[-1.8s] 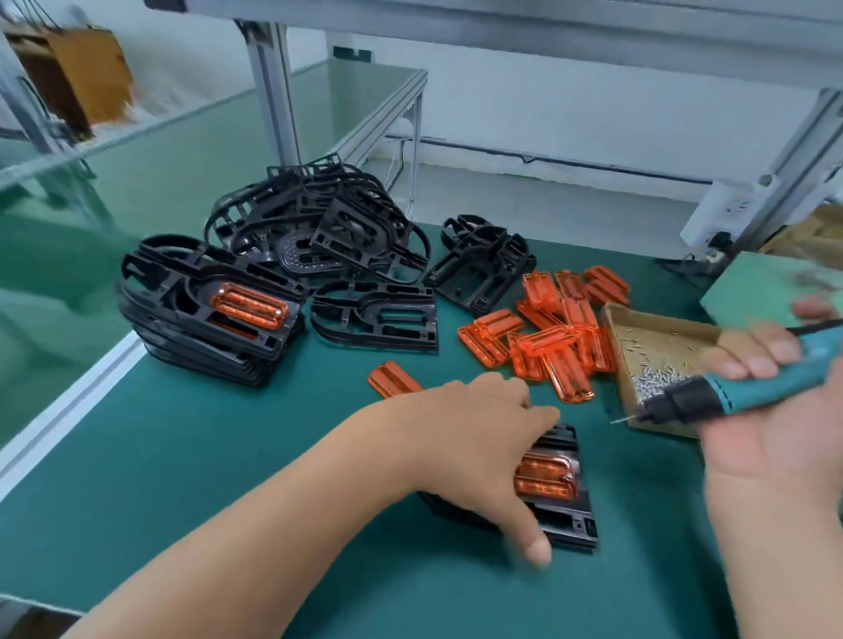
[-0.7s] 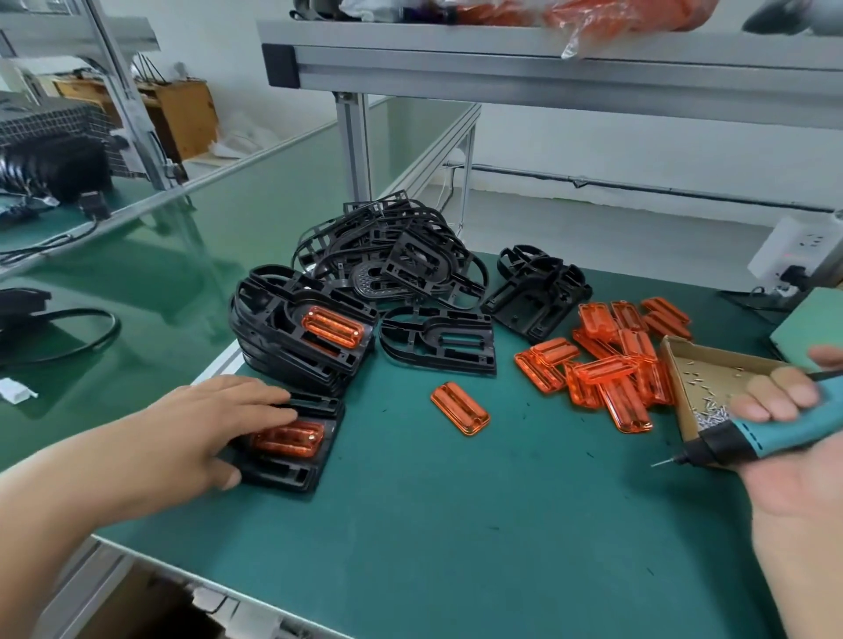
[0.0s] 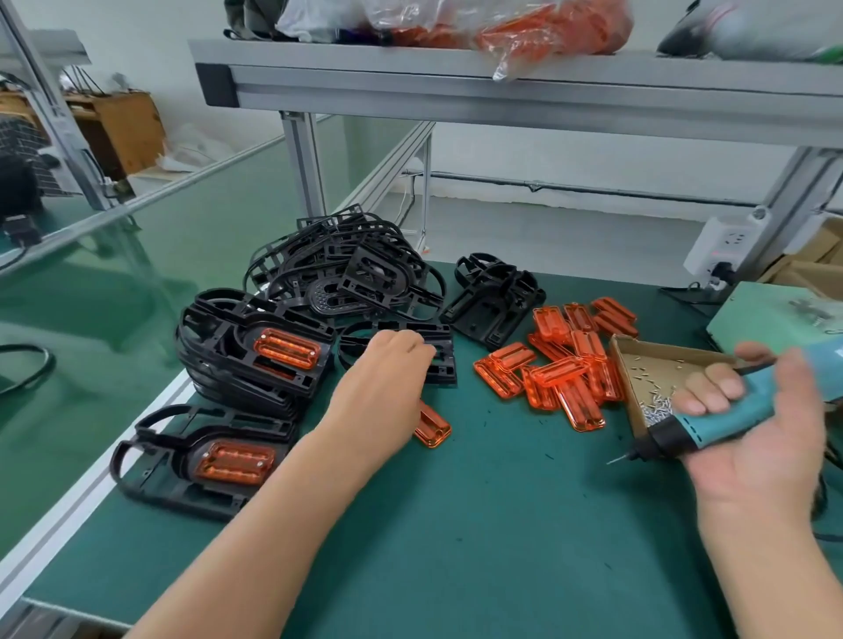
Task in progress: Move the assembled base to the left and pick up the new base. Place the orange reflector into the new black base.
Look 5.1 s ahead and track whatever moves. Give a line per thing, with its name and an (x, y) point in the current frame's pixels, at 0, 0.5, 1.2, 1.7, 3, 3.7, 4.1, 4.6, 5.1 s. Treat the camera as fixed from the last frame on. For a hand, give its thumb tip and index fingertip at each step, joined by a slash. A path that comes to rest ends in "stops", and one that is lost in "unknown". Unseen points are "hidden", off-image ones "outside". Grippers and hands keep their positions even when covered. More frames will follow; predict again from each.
teal electric screwdriver: hidden (759, 397) (783, 401) (780, 395) (767, 391) (722, 395) (702, 400) (703, 395) (695, 397)
black plastic base: (406, 344) (413, 335) (514, 535) stops
orange reflector: (425, 423) (425, 423) (425, 423) (458, 413) (555, 446) (528, 408) (539, 411) (543, 447) (551, 451)

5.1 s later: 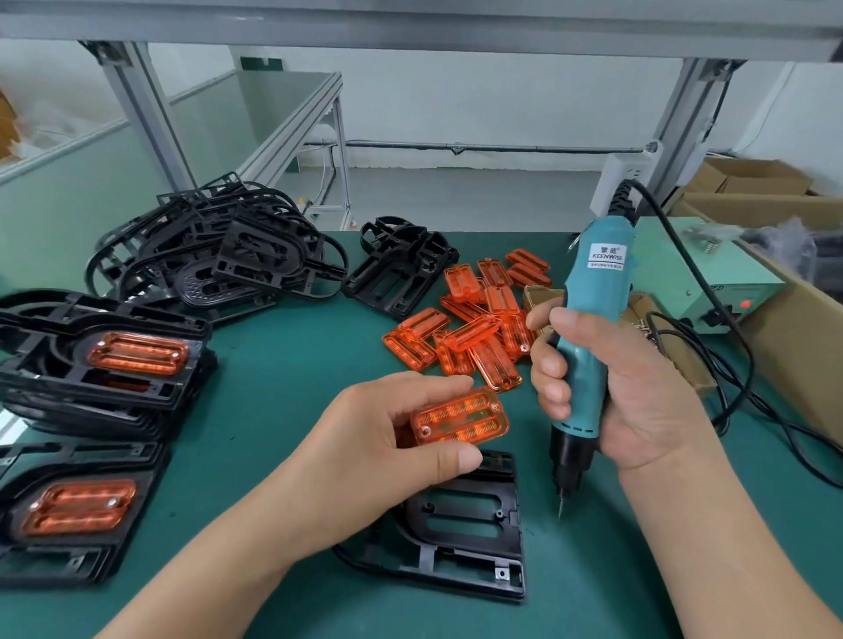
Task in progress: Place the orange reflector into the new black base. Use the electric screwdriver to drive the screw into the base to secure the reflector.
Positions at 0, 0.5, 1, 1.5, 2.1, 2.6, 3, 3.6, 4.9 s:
teal electric screwdriver: (590, 340) (558, 351) (530, 364) (550, 357) (590, 340) (566, 343) (513, 394) (539, 370) (714, 344)
orange reflector: (460, 420) (433, 385) (466, 406) (459, 495) (459, 507) (466, 505) stops
left hand: (480, 454)/(471, 376) (438, 390)/(449, 344) (441, 418)/(444, 372) (458, 483)/(446, 477) (466, 479)/(467, 455) (462, 527)/(474, 474) (466, 526)/(472, 480) (488, 535)/(518, 489) (589, 373)/(588, 366)
right hand: (546, 319)/(534, 323) (504, 363)/(508, 350) (481, 407)/(486, 375) (497, 370)/(516, 376) (538, 322)/(542, 336) (510, 349)/(528, 359) (478, 426)/(508, 407) (500, 396)/(528, 390) (720, 281)/(694, 305)

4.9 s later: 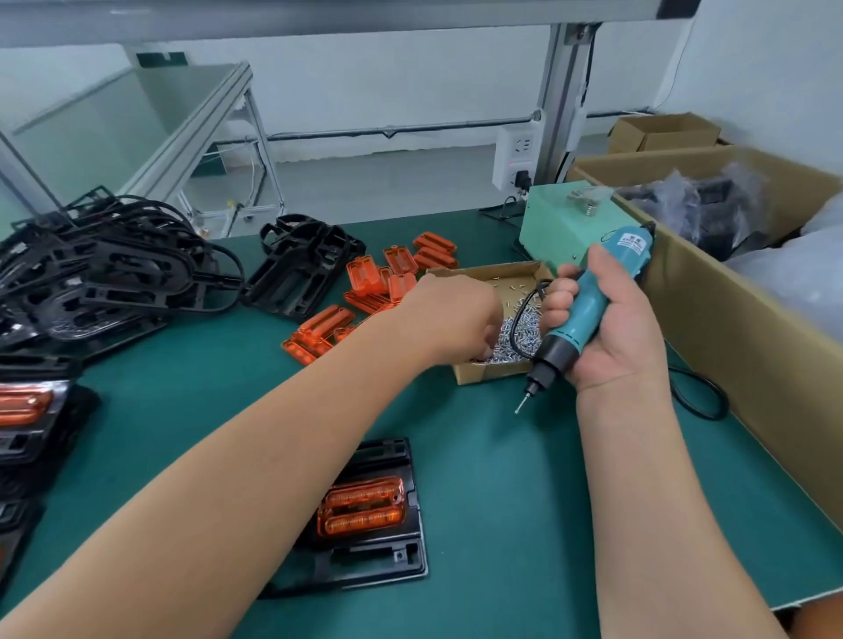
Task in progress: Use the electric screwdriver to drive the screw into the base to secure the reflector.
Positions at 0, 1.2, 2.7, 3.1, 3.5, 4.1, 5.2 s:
teal electric screwdriver: (586, 306) (512, 308) (517, 306) (517, 303) (518, 302) (504, 306) (514, 303)
small silver screw: hidden hidden (370, 417) (364, 409) (363, 410) (361, 396) (365, 398)
left hand: (488, 349)/(486, 343) (348, 398)/(358, 391) (368, 423)/(379, 409) (360, 413)/(373, 398) (361, 415)/(372, 400) (357, 406)/(365, 389) (359, 407)/(368, 401)
right hand: (584, 245)/(565, 271) (528, 248)/(493, 271) (549, 244)/(503, 262) (545, 245)/(500, 263) (551, 246)/(505, 263) (530, 262)/(489, 263) (539, 248)/(498, 263)

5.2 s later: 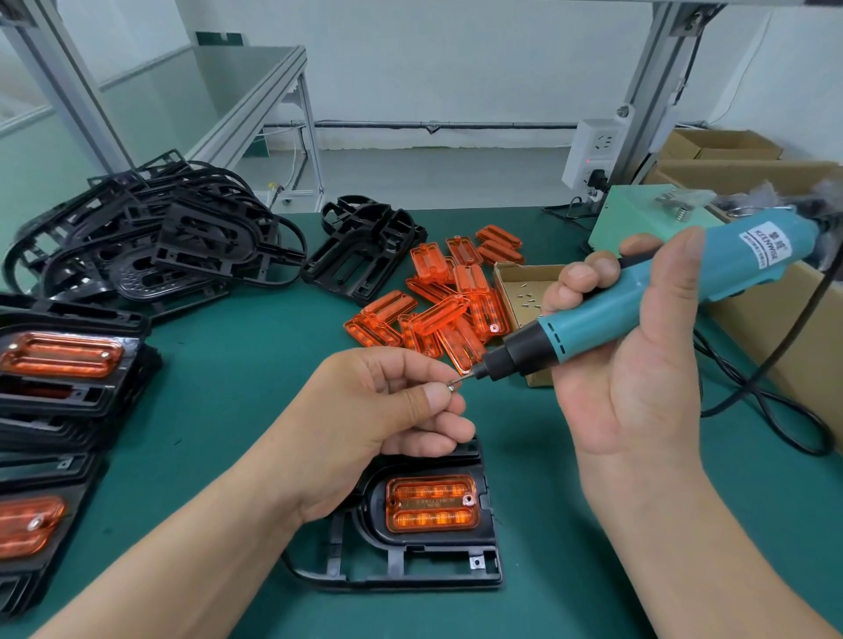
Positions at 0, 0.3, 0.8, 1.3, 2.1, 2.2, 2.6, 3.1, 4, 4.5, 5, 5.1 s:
teal electric screwdriver: (635, 300) (636, 300) (628, 304) (642, 299) (621, 293) (613, 289) (601, 305) (596, 315) (597, 308) (572, 301) (558, 302) (542, 301)
small silver screw: (450, 387) (449, 385) (455, 391) (451, 382) (453, 402) (452, 420) (462, 423) (466, 424) (469, 450) (473, 488) (469, 497) (466, 499)
left hand: (443, 396)/(455, 391) (441, 394)/(451, 389) (445, 396)/(454, 387) (444, 393)/(456, 378) (444, 411)/(456, 398) (445, 424)/(456, 411) (451, 433)/(456, 414) (452, 422)/(462, 403) (447, 498)/(426, 419) (448, 503)/(411, 440) stops
right hand: (674, 242)/(622, 255) (677, 240)/(624, 256) (677, 245)/(609, 260) (694, 245)/(627, 258) (596, 248)/(592, 259) (579, 253)/(584, 255) (576, 257)/(574, 272) (586, 260)/(571, 281) (575, 260)/(566, 278) (520, 284)/(530, 294) (474, 318)/(500, 325) (456, 334)/(474, 336)

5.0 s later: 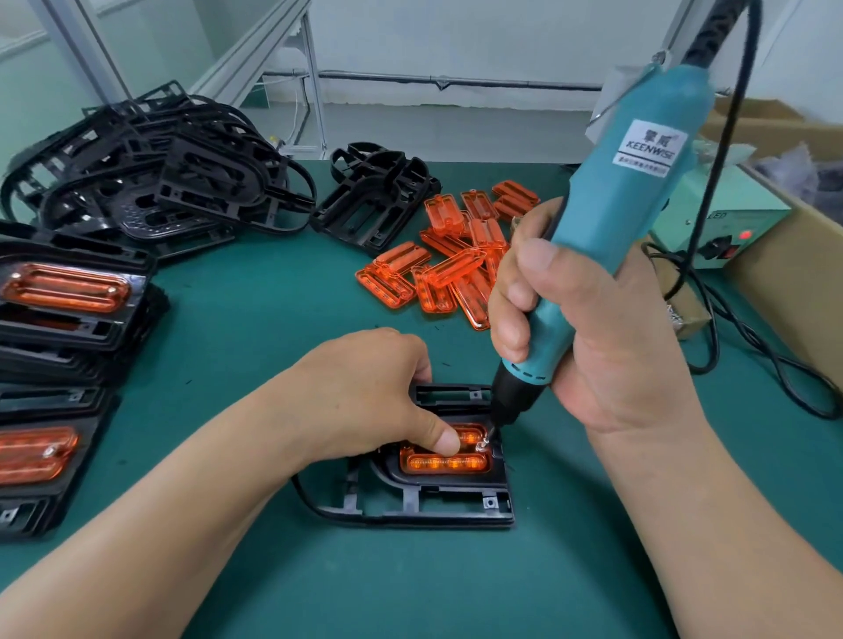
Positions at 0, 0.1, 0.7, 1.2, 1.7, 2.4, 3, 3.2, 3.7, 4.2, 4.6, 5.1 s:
teal electric screwdriver: (599, 237) (586, 233) (528, 247) (588, 237) (648, 259) (656, 251) (663, 247) (664, 249) (651, 249) (658, 242) (650, 236) (658, 230)
left hand: (462, 445)/(423, 386) (464, 446)/(424, 385) (464, 444)/(434, 394) (465, 446)/(433, 387) (388, 331)/(422, 313) (458, 357)/(465, 354) (463, 353)/(468, 340) (461, 357)/(469, 345) (457, 353)/(459, 339) (458, 352)/(464, 345) (460, 353)/(469, 342) (462, 361)/(465, 349)
right hand: (507, 255)/(534, 262) (489, 268)/(507, 271) (428, 314)/(431, 296) (484, 291)/(453, 277) (658, 196)/(629, 215) (691, 181)/(645, 203) (696, 179)/(652, 202) (701, 178)/(653, 202) (688, 182)/(638, 208) (692, 178)/(645, 199) (689, 173)/(630, 197) (674, 172)/(615, 190)

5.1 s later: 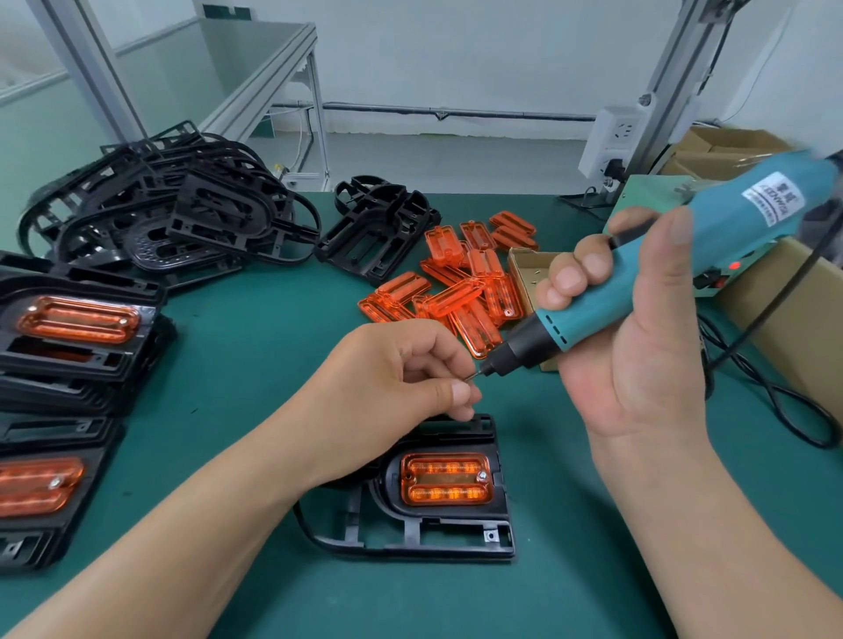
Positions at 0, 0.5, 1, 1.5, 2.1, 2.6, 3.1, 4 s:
teal electric screwdriver: (645, 270) (646, 276) (649, 277) (649, 273) (651, 277) (612, 285) (613, 291) (543, 297)
small silver screw: (468, 379) (470, 379) (470, 383) (467, 382) (468, 392) (462, 381) (458, 392) (407, 474)
left hand: (463, 392)/(466, 380) (465, 393)/(471, 376) (468, 395)/(474, 377) (466, 393)/(473, 377) (456, 395)/(474, 386) (458, 386)/(464, 365) (429, 356)/(444, 336) (409, 463)/(411, 410)
right hand: (658, 218)/(605, 233) (677, 220)/(627, 238) (672, 221)/(620, 241) (669, 223)/(617, 238) (658, 225)/(616, 236) (610, 235)/(587, 258) (613, 239)/(590, 259) (498, 282)/(495, 294)

